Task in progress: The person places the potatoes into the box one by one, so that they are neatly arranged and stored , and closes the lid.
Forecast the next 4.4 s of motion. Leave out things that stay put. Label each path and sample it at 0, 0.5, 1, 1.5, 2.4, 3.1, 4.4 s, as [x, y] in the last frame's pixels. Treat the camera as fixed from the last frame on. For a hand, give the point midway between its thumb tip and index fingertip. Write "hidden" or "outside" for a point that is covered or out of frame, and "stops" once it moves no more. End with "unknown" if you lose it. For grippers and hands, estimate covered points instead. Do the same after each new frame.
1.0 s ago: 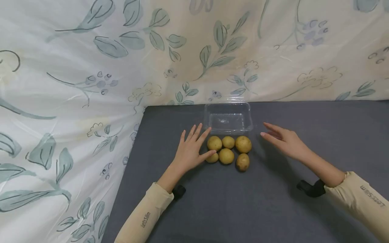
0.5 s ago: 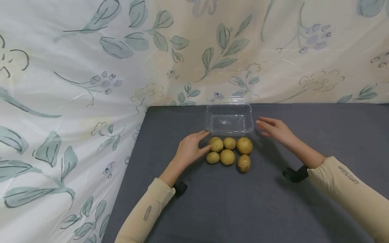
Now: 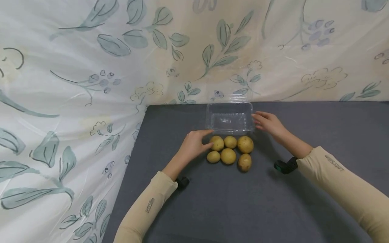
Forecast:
medium yellow potato: [217, 143] [217, 143] [217, 143] [218, 142] [217, 142] [215, 126] [220, 116]
left hand: [216, 138] [220, 142] [222, 143] [225, 143] [224, 142] [223, 127] [225, 115]

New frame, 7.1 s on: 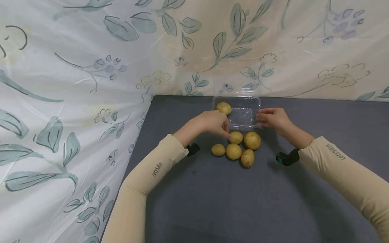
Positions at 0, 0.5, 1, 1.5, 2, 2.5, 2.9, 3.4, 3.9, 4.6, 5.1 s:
left hand: [230, 138] [235, 138] [243, 135] [241, 137] [240, 140] [239, 140] [240, 140] [244, 140] [246, 141] [235, 139] [234, 135]

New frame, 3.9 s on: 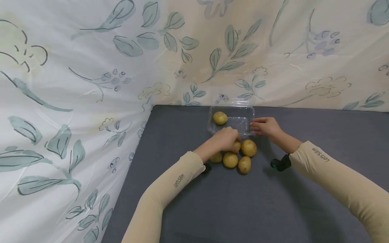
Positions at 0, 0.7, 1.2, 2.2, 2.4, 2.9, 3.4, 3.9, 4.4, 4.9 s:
small round yellow potato: [235, 146] [229, 142] [227, 140] [236, 118] [235, 119] stops
left hand: [241, 147] [231, 145] [230, 141] [240, 117] [239, 118] [238, 121] [240, 120] [229, 140] [237, 143] [253, 143]

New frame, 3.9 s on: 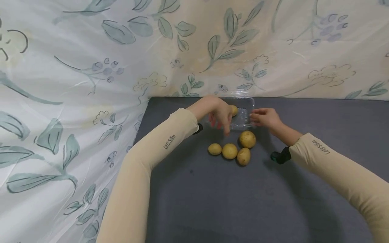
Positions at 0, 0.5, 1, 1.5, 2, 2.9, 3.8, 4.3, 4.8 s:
large round potato: [247, 139] [247, 139] [247, 139] [248, 139] [250, 140] [249, 131] [245, 111] stops
left hand: [229, 133] [237, 135] [253, 135] [254, 139] [255, 143] [254, 134] [249, 111] stops

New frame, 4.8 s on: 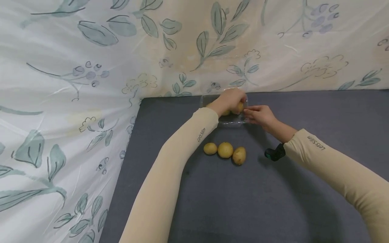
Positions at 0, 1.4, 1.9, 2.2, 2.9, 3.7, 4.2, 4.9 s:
small oval yellow potato: [210, 148] [210, 148] [210, 148] [210, 148] [211, 148] [211, 147] [212, 124] [213, 112]
left hand: [243, 107] [220, 120] [218, 132] [214, 139] [214, 148] [217, 149] [217, 127] [217, 112]

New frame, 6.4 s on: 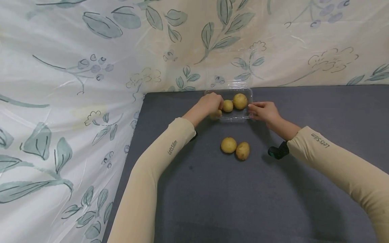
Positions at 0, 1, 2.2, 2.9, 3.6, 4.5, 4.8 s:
medium round yellow potato: [229, 145] [229, 145] [229, 145] [229, 145] [229, 145] [231, 145] [231, 137]
left hand: [221, 112] [218, 111] [221, 117] [228, 132] [235, 144] [235, 148] [235, 140]

